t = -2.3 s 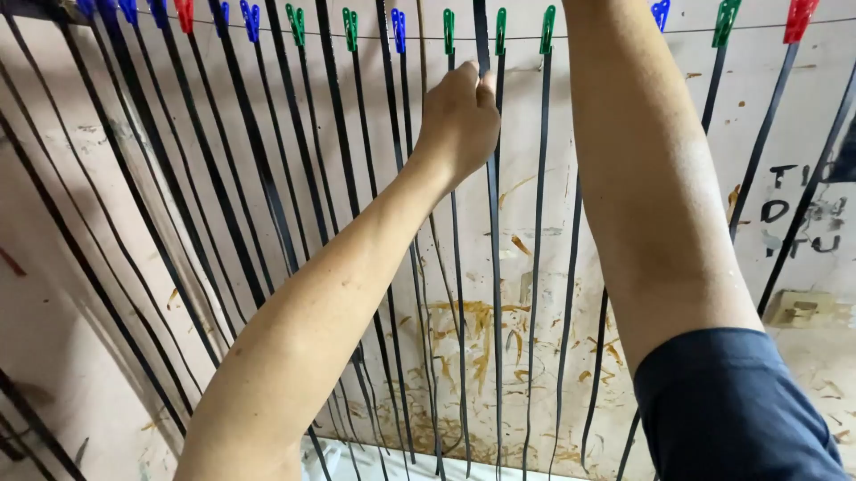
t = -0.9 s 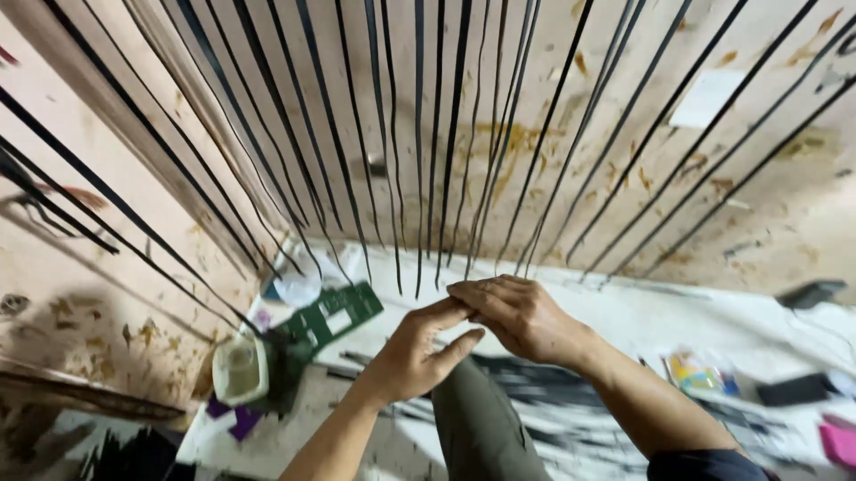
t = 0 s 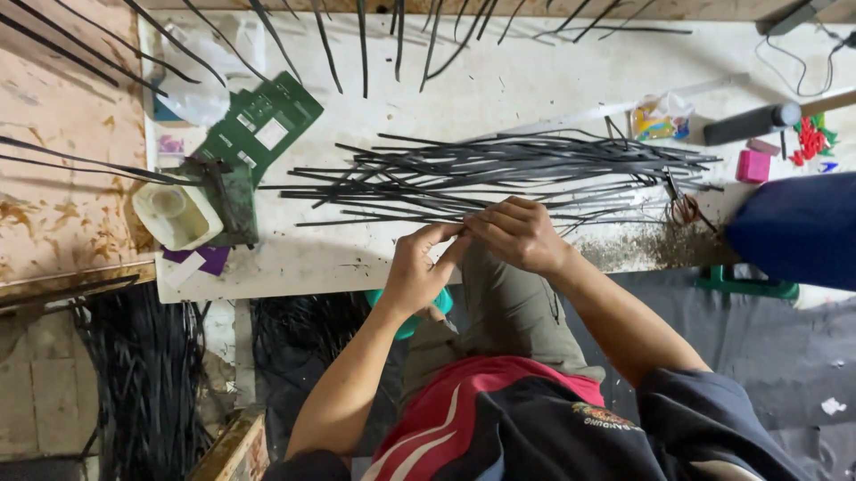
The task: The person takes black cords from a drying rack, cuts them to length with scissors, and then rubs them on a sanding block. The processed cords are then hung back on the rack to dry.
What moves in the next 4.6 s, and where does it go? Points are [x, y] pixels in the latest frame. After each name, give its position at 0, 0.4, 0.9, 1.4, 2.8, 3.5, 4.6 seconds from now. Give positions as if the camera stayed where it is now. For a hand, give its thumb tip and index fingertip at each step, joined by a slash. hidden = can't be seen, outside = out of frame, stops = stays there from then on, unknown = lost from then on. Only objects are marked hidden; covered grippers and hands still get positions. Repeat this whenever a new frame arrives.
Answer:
black flat cord: [468, 222] [468, 222] [468, 222] [483, 219] [678, 229] [758, 247] [800, 235]
left hand: [473, 238]/[474, 234] [454, 246]/[447, 267] [462, 228]/[465, 244] [498, 224]/[499, 217] [668, 233]/[672, 228] [749, 249]/[754, 245] [784, 237]/[790, 236]
right hand: [469, 228]/[466, 226] [470, 209]/[470, 210] [477, 203]/[477, 204] [471, 204]/[470, 201] [679, 229]/[681, 227] [755, 246]/[755, 244] [807, 235]/[813, 230]

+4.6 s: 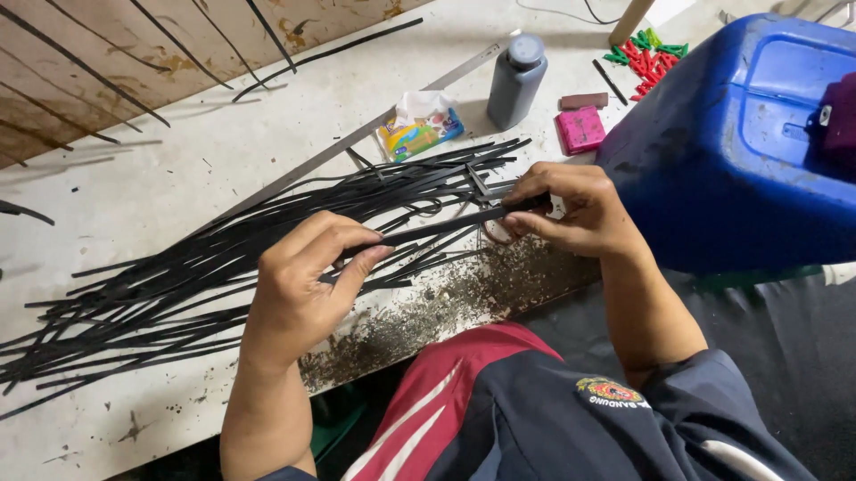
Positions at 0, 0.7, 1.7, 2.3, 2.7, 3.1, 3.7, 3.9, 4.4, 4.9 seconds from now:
black flat cord: [441, 227] [443, 233] [437, 243] [498, 237] [542, 251] [618, 255] [731, 216] [723, 211] [721, 237] [722, 256]
left hand: [383, 246]/[386, 242] [391, 249]/[392, 218] [324, 263]/[326, 252] [460, 246]/[473, 237] [542, 264]/[556, 247] [599, 264]/[616, 250] [732, 220]/[746, 207] [710, 209]/[729, 196] [718, 234]/[731, 221] [725, 254]/[735, 244]
right hand: [505, 215]/[505, 202] [507, 227]/[509, 214] [557, 239]/[564, 224] [545, 240]/[545, 229] [563, 256]/[565, 246] [640, 261]/[644, 255] [736, 229]/[746, 214] [746, 228]/[755, 217] [730, 253]/[740, 246] [724, 269]/[741, 265]

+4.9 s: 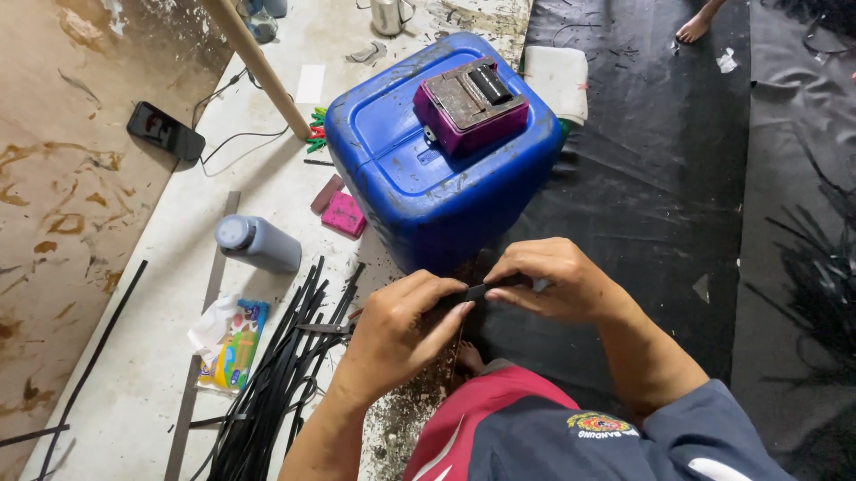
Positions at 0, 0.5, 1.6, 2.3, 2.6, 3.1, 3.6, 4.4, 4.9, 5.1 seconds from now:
black flat cord: [475, 291] [477, 295] [456, 282] [446, 285] [413, 299] [346, 337] [277, 407] [249, 426] [265, 408] [270, 406]
orange-handled scissors: [334, 329] [334, 329] [334, 329] [334, 329] [334, 329] [334, 329] [321, 333] [365, 329] [374, 347] [375, 349]
left hand: [467, 305]/[466, 290] [470, 309]/[471, 297] [440, 296]/[446, 284] [430, 304]/[434, 288] [409, 319]/[394, 300] [378, 337]/[373, 325] [320, 386]/[306, 370] [293, 410]/[267, 386] [317, 402]/[286, 370] [319, 400]/[289, 368]
right hand: [486, 297]/[491, 284] [486, 299]/[489, 291] [478, 253]/[484, 256] [476, 275]/[468, 267] [454, 287]/[448, 283] [409, 307]/[403, 303] [380, 353]/[380, 351] [394, 348]/[365, 324] [401, 357]/[369, 333] [399, 356]/[367, 336]

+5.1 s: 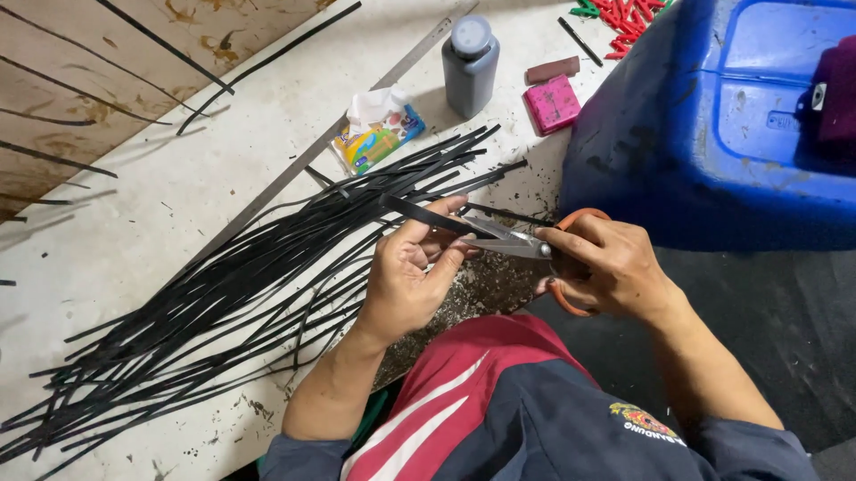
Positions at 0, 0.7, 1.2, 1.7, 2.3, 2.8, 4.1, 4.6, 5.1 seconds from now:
black flat cord: [425, 215] [429, 216] [429, 216] [429, 216] [430, 218] [437, 220] [446, 224] [402, 211] [410, 209]
orange-handled scissors: [538, 249] [542, 252] [544, 254] [543, 252] [540, 250] [543, 248] [540, 210] [560, 207] [541, 229]
left hand: [463, 246]/[464, 199] [466, 246]/[466, 197] [468, 249]/[468, 199] [469, 247]/[469, 200] [468, 250]/[468, 198] [474, 247]/[471, 198] [495, 249]/[493, 220] [384, 216]/[376, 200] [413, 227]/[388, 192]
right hand: [540, 270]/[532, 230] [540, 278]/[536, 238] [542, 289]/[538, 241] [544, 286]/[537, 245] [541, 281]/[534, 236] [544, 276]/[536, 238] [501, 242]/[508, 209] [531, 234]/[531, 207] [525, 246]/[521, 221]

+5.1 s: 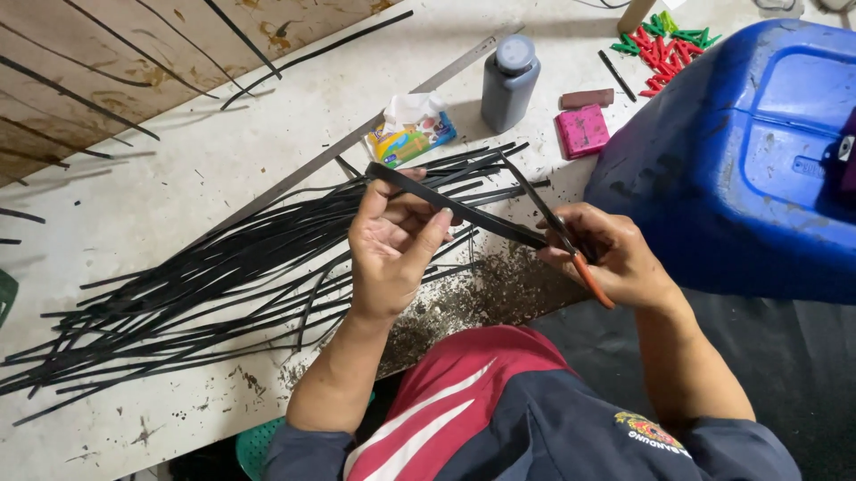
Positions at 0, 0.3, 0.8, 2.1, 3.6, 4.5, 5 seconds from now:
black flat cord: [441, 202] [433, 195] [433, 188] [439, 192] [427, 185] [437, 161] [482, 185]
orange-handled scissors: [564, 238] [550, 240] [546, 238] [542, 241] [537, 241] [544, 268] [537, 228]
left hand: [444, 216]/[425, 180] [450, 218]/[429, 174] [457, 216]/[438, 170] [466, 224]/[446, 172] [442, 205]/[416, 163] [448, 193]/[426, 152] [491, 218]/[473, 178]
right hand: [545, 255]/[544, 231] [540, 269]/[542, 228] [538, 263]/[540, 228] [537, 266]/[539, 232] [520, 264]/[519, 233] [527, 283]/[526, 253] [504, 254]/[514, 224]

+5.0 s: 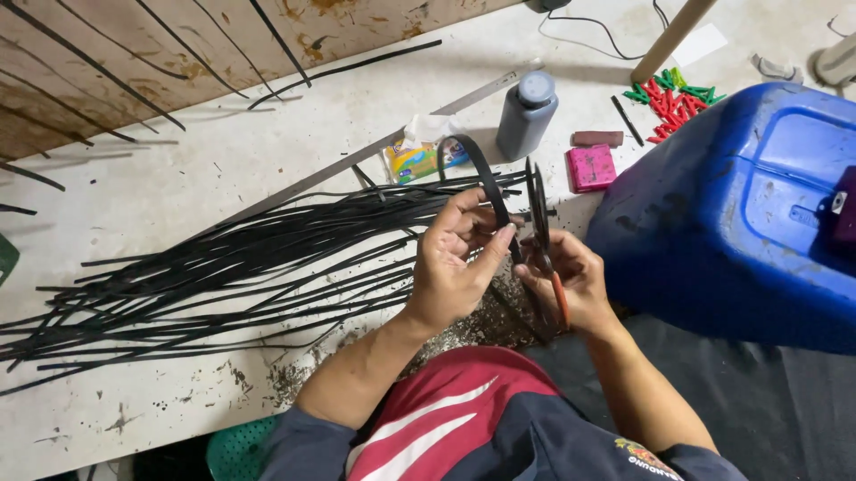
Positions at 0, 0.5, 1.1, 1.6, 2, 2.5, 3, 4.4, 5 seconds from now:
black flat cord: [498, 203] [469, 199] [464, 204] [458, 198] [457, 191] [458, 194] [463, 196] [464, 203] [456, 203]
orange-handled scissors: [544, 251] [529, 294] [524, 271] [510, 249] [503, 249] [500, 249] [503, 255] [497, 253] [493, 256]
left hand: [506, 232]/[493, 193] [461, 184]/[456, 165] [452, 191]/[462, 173] [451, 202]/[456, 186] [457, 215]/[457, 187] [459, 217]/[455, 186] [463, 226]/[458, 190] [462, 230]/[451, 188] [448, 208]/[446, 186]
right hand: [511, 273]/[522, 245] [514, 307]/[517, 284] [505, 280]/[512, 252] [490, 276]/[510, 235] [479, 274]/[502, 233] [477, 268]/[497, 230] [480, 276]/[501, 236] [477, 274]/[494, 236] [476, 279]/[493, 241]

